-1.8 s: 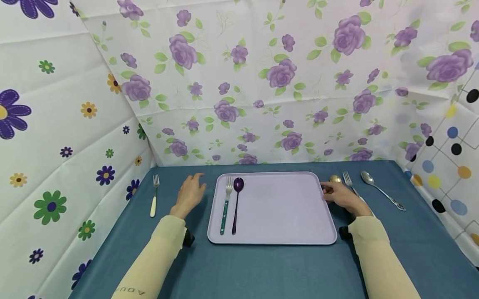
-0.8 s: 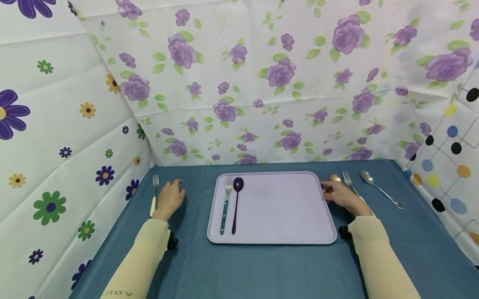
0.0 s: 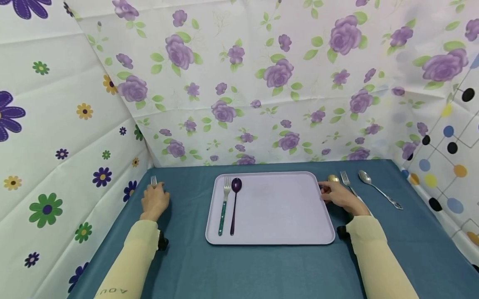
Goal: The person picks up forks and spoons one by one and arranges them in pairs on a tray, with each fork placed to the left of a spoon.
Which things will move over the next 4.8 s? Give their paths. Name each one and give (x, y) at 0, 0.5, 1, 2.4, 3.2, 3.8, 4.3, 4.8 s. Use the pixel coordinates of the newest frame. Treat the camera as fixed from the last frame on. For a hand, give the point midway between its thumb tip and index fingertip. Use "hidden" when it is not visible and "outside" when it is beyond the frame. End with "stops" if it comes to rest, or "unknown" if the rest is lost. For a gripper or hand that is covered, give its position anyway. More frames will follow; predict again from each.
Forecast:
cream-handled fork: (153, 197) (153, 197) (153, 197) (153, 196) (159, 193) (166, 190) (175, 189) (178, 187)
left hand: (164, 187) (158, 191) (153, 194) (155, 193) (161, 190) (168, 188) (175, 183) (179, 182)

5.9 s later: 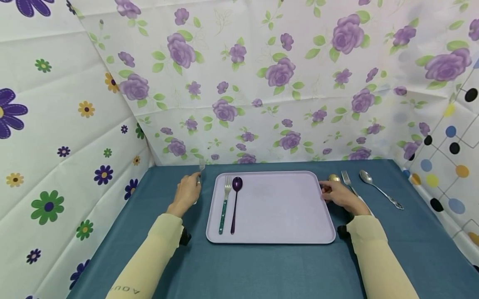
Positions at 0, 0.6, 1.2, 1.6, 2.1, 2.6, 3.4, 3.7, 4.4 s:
cream-handled fork: (198, 184) (208, 183) (217, 183) (225, 184) (234, 185) (239, 187) (249, 193) (251, 198) (254, 205)
left hand: (198, 177) (209, 177) (218, 178) (224, 180) (233, 182) (238, 184) (247, 191) (248, 194) (252, 205)

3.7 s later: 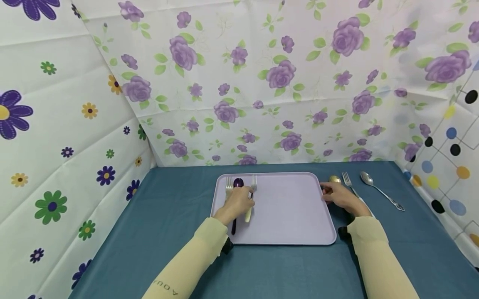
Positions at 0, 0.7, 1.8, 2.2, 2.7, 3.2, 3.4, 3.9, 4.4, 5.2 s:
cream-handled fork: (251, 199) (255, 206) stops
left hand: (249, 195) (253, 206) (254, 203) (253, 201) (253, 198) (245, 190) (238, 187) (223, 182) (215, 185) (213, 188)

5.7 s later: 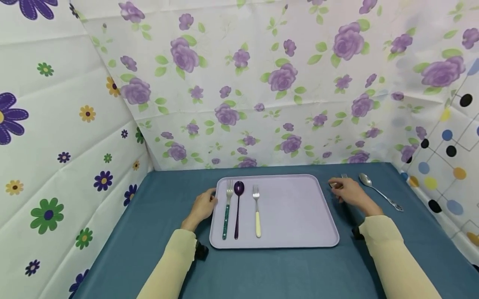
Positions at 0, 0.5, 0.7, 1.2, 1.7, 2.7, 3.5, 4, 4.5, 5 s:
gold spoon with dark green handle: (344, 201) (344, 201) (344, 201) (344, 201) (344, 201) (343, 199) (333, 195) (324, 195) (314, 196) (304, 200)
right hand: (324, 184) (335, 186) (336, 189) (334, 191) (335, 196) (333, 190) (324, 187) (315, 188) (304, 187) (296, 191)

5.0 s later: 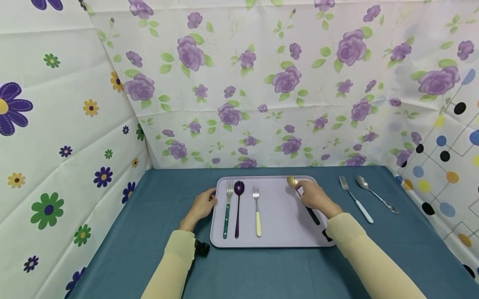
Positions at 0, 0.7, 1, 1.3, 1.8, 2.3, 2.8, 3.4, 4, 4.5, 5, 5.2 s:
gold spoon with dark green handle: (304, 200) (295, 206) (289, 207) (284, 208) (277, 209) (274, 209) (271, 210) stops
right hand: (297, 191) (287, 196) (281, 198) (277, 199) (271, 199) (267, 202) (266, 206) (266, 207) (277, 190) (299, 186) (330, 184) (337, 183)

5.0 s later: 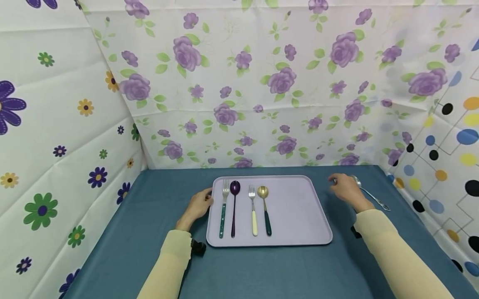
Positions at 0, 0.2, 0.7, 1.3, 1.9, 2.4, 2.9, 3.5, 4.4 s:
light-blue-handled fork: (350, 199) (350, 199) (350, 199) (350, 199) (350, 198) (350, 198) (349, 197) (342, 196) (323, 196)
right hand: (324, 183) (331, 182) (342, 185) (341, 190) (339, 191) (339, 191) (340, 191) (333, 187) (317, 186)

